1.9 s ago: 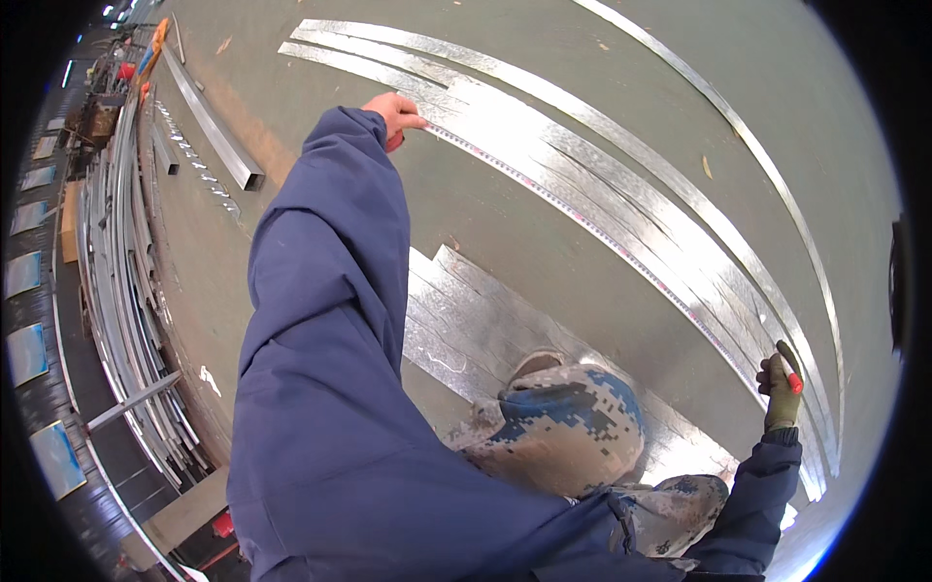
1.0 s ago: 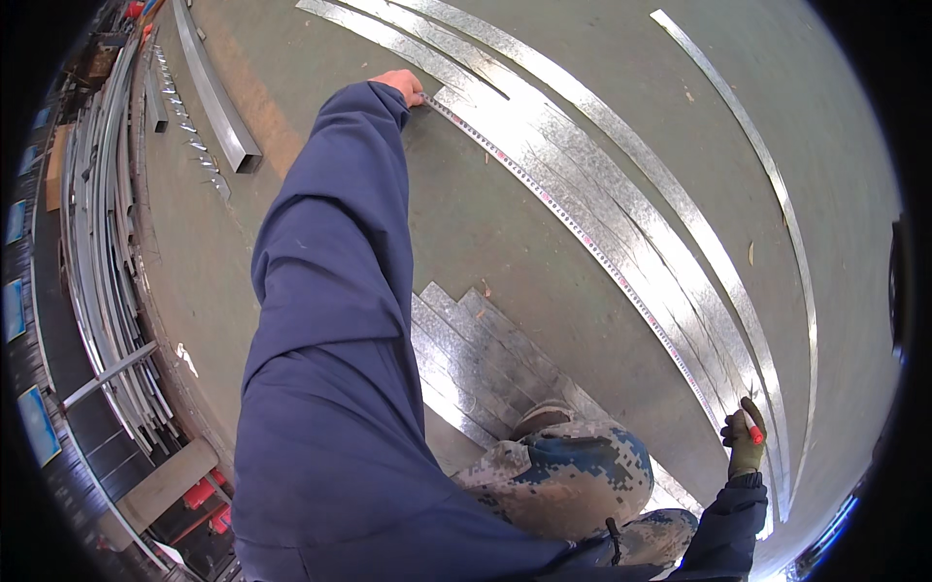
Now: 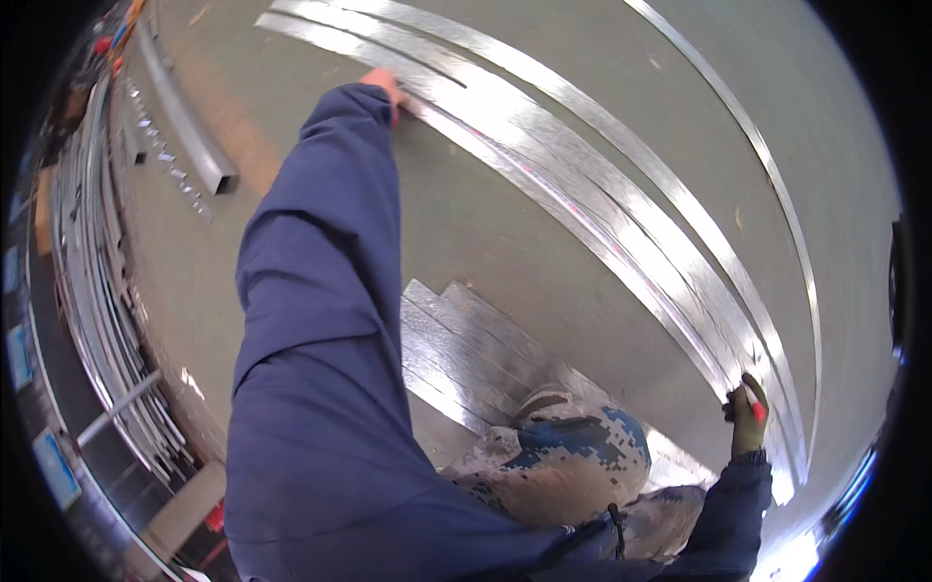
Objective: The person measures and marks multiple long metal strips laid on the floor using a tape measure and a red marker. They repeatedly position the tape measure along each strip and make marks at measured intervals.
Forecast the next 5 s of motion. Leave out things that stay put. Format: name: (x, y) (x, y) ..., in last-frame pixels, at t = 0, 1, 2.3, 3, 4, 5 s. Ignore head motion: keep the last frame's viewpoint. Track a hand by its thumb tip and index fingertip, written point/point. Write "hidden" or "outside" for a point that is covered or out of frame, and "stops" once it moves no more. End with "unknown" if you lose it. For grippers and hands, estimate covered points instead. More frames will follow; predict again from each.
red tape measure: (396, 113) (348, 131) (671, 351) (720, 404) (700, 400) (736, 396)
red and white marker: (754, 404) (719, 430) (721, 415) (721, 400) (713, 455) (704, 461)
long galvanized metal strip: (619, 263) (649, 341) (693, 343) (661, 326) (666, 359) (649, 352)
left hand: (426, 100)/(415, 99) (369, 112)/(357, 102) (699, 338)/(697, 330) (747, 370)/(738, 366) (721, 384)/(711, 382) (756, 366)/(743, 370)
right hand: (745, 400)/(748, 389) (715, 414)/(717, 405) (718, 421)/(737, 404) (722, 403)/(733, 388) (729, 445)/(728, 433) (720, 450)/(721, 439)

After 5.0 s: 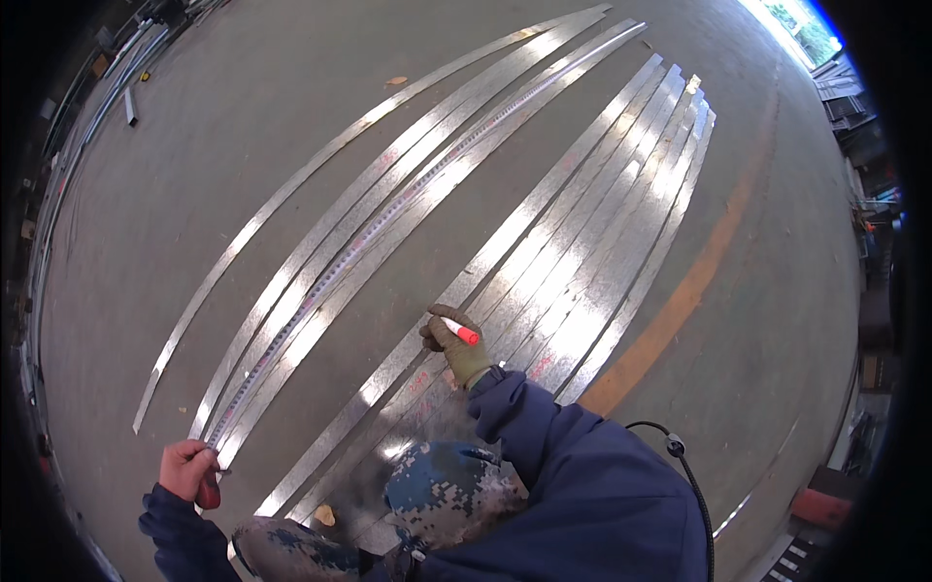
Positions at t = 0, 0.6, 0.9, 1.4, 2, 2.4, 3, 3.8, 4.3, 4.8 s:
red tape measure: (207, 492) (226, 491) (249, 489) (282, 497) (294, 510) (292, 507) (302, 504) (303, 507) (295, 513) (277, 536)
red and white marker: (460, 330) (470, 331) (460, 319) (403, 354) (362, 459) (356, 438) (358, 436) (359, 441) (341, 469) (350, 464)
long galvanized metal strip: (376, 255) (376, 255) (376, 255) (376, 255) (376, 255) (376, 255) (376, 255) (318, 450) (295, 471) (270, 495)
left hand: (208, 452)/(214, 460) (226, 460)/(230, 467) (247, 461)/(248, 467) (279, 475)/(281, 475) (291, 491)/(292, 491) (290, 490)/(289, 491) (297, 487)/(297, 487) (298, 491)/(297, 490) (291, 492)/(291, 496) (271, 520)/(273, 526)
right hand: (434, 317)/(431, 308) (439, 323)/(436, 310) (430, 319)/(425, 299) (364, 357)/(360, 330) (346, 460)/(340, 445) (348, 431)/(325, 415) (359, 425)/(326, 416) (360, 430)/(332, 426) (342, 460)/(319, 449) (351, 456)/(326, 445)

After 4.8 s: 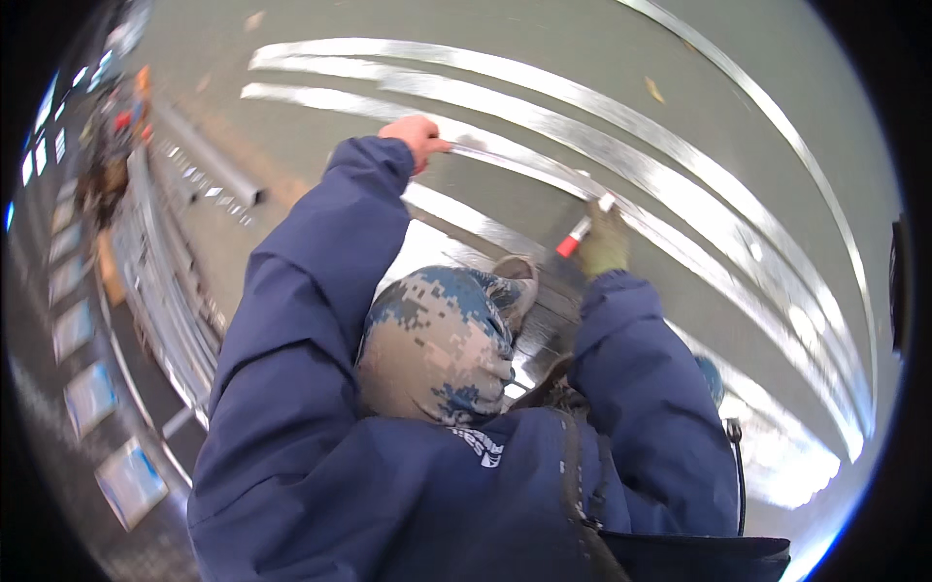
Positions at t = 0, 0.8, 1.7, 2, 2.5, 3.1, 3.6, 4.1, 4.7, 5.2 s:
red tape measure: (419, 160) (342, 126) (283, 109) (264, 107) (244, 104) (230, 102) (250, 95) (251, 92) (252, 96) (250, 100)
red and white marker: (578, 233) (610, 242) (423, 168) (430, 169) (454, 175) (448, 168) (453, 169) (451, 168) (456, 174) (446, 175)
long galvanized metal strip: (539, 167) (566, 173) stops
left hand: (445, 146)/(430, 148) (360, 114)/(354, 117) (295, 99)/(292, 100) (275, 95)/(270, 98) (252, 93)/(250, 97) (237, 94)/(240, 95) (251, 93)/(251, 93) stops
right hand: (589, 232)/(591, 197) (621, 243)/(629, 214) (434, 157)/(428, 128) (440, 158)/(435, 132) (460, 172)/(456, 139) (454, 172)/(448, 135) (456, 178)/(454, 138) (453, 178)/(450, 137) (459, 182)/(457, 142) (452, 184)/(447, 144)

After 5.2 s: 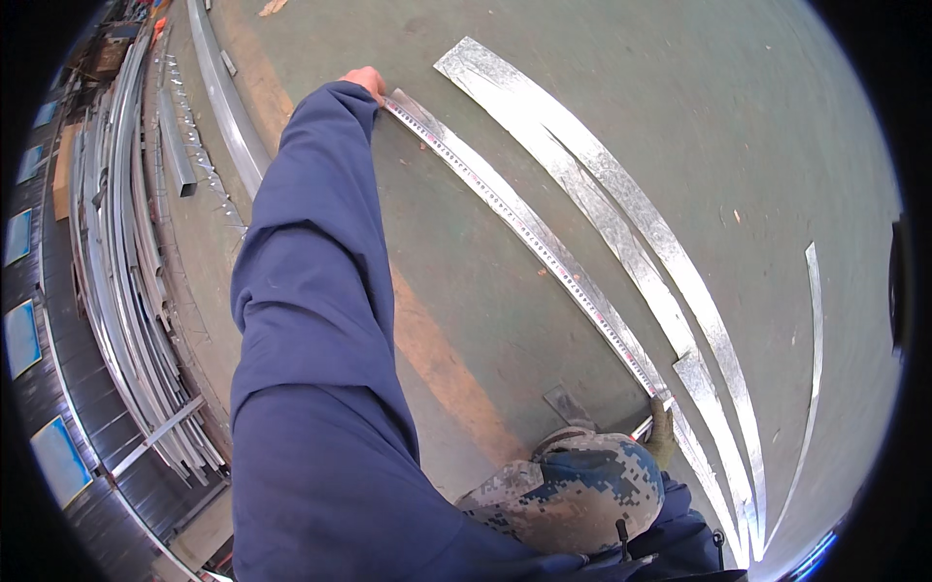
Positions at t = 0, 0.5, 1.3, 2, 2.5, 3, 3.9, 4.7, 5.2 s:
red tape measure: (376, 100) (352, 113) (610, 368) (684, 410) (647, 382) (649, 360) (662, 369) (667, 340) (677, 382)
red and white marker: (642, 426) (625, 413) (781, 524) (711, 513) (714, 492) (714, 477) (712, 471) (691, 476) (698, 484)
long galvanized metal strip: (607, 316) (607, 316) (607, 316) (607, 316) (607, 316) (607, 316) (707, 427) (685, 480) (667, 480)
left hand: (379, 99)/(379, 93) (366, 98)/(366, 89) (639, 381)/(632, 374) (716, 395)/(705, 383) (685, 365)/(672, 357) (689, 346)/(673, 338) (702, 352)/(687, 346) (722, 313)/(705, 311) (730, 358)/(712, 347)
right hand: (640, 432)/(657, 400) (621, 421)/(644, 386) (789, 517)/(804, 509) (715, 497)/(712, 493) (719, 482)/(715, 481) (719, 469)/(716, 466) (714, 469)/(735, 461) (687, 478)/(710, 468) (698, 482)/(720, 478)

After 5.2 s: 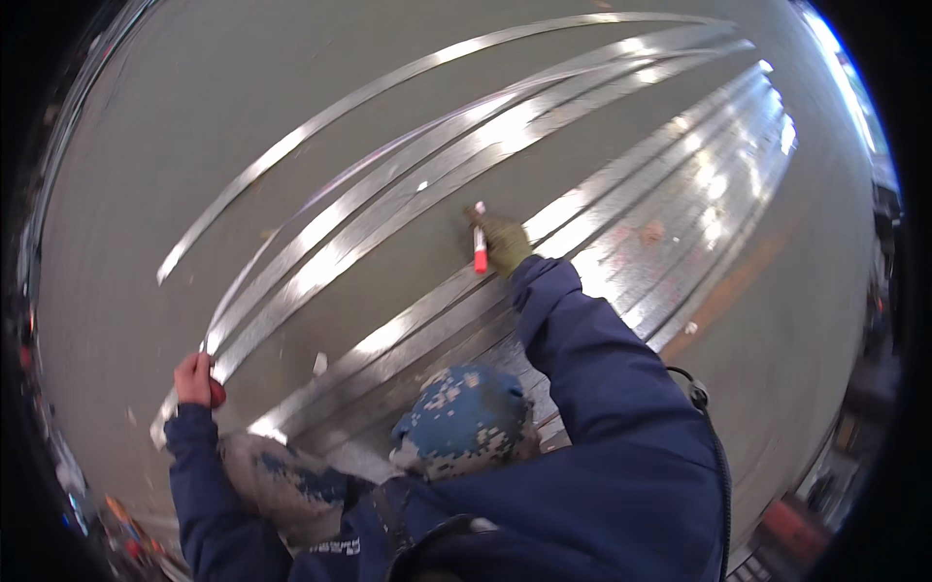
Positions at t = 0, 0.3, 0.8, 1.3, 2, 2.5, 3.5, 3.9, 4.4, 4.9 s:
red tape measure: (214, 393) (212, 394) (232, 396) (241, 406) (240, 405) (240, 414) (372, 313) (430, 274) (475, 251) (475, 256)
red and white marker: (479, 242) (435, 236) (402, 226) (371, 196) (425, 277) (507, 226) (607, 154) (644, 124) (675, 112) (670, 119)
long galvanized metal strip: (459, 159) (430, 183) (385, 214) (354, 203) (507, 79) stops
left hand: (205, 351)/(208, 360) (198, 356)/(202, 357) (226, 359)/(229, 360) (241, 371)/(241, 372) (247, 370)/(249, 373) (261, 381)/(266, 389) (400, 272)/(408, 273) (463, 230)/(468, 234) (511, 207)/(514, 213) (510, 216)/(512, 223)
right hand: (482, 239)/(468, 210) (437, 228)/(416, 201) (401, 206)/(374, 199) (362, 194)/(347, 184) (398, 276)/(395, 269) (476, 202)/(463, 204) (584, 132)/(571, 141) (622, 108)/(618, 115) (653, 99)/(652, 104) (646, 109)/(647, 115)

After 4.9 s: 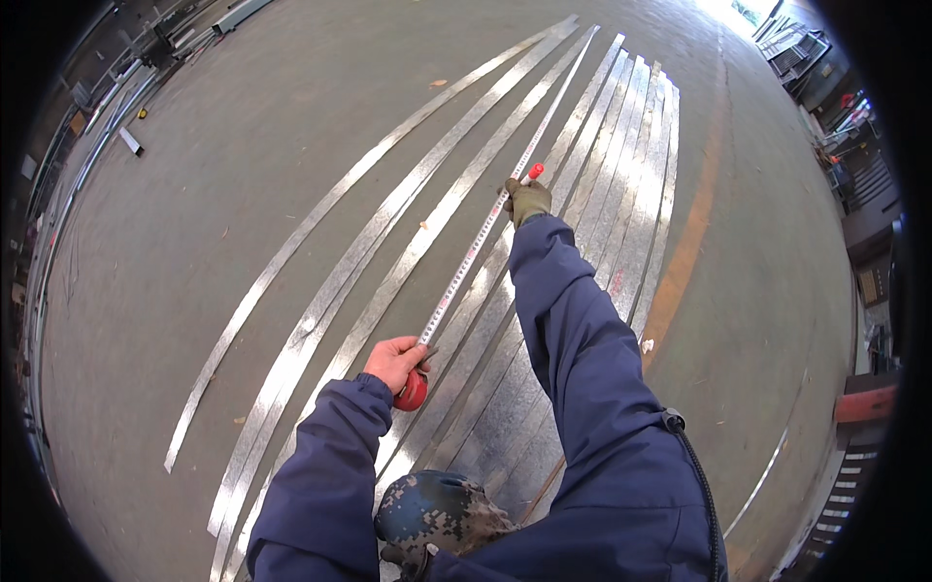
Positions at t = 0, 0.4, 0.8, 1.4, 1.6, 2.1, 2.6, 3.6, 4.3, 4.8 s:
red tape measure: (411, 390) (420, 382) (399, 391) (281, 517) (270, 531) (268, 560) outside outside outside outside
red and white marker: (532, 175) (537, 163) (524, 173) (519, 217) (420, 228) (290, 435) (313, 520) (328, 522) stops
left hand: (423, 347)/(430, 350) (431, 339)/(441, 345) (421, 344)/(430, 349) (287, 484)/(292, 492) (271, 504)/(276, 509) (261, 543)/(261, 543) (244, 574)/(247, 579) outside stops
right hand: (507, 180)/(511, 184) (512, 171)/(516, 175) (519, 175)/(519, 179) (487, 221)/(491, 214) (384, 242)/(389, 226) (282, 443)/(267, 429) (305, 511)/(288, 511) (322, 510)/(305, 514) stops

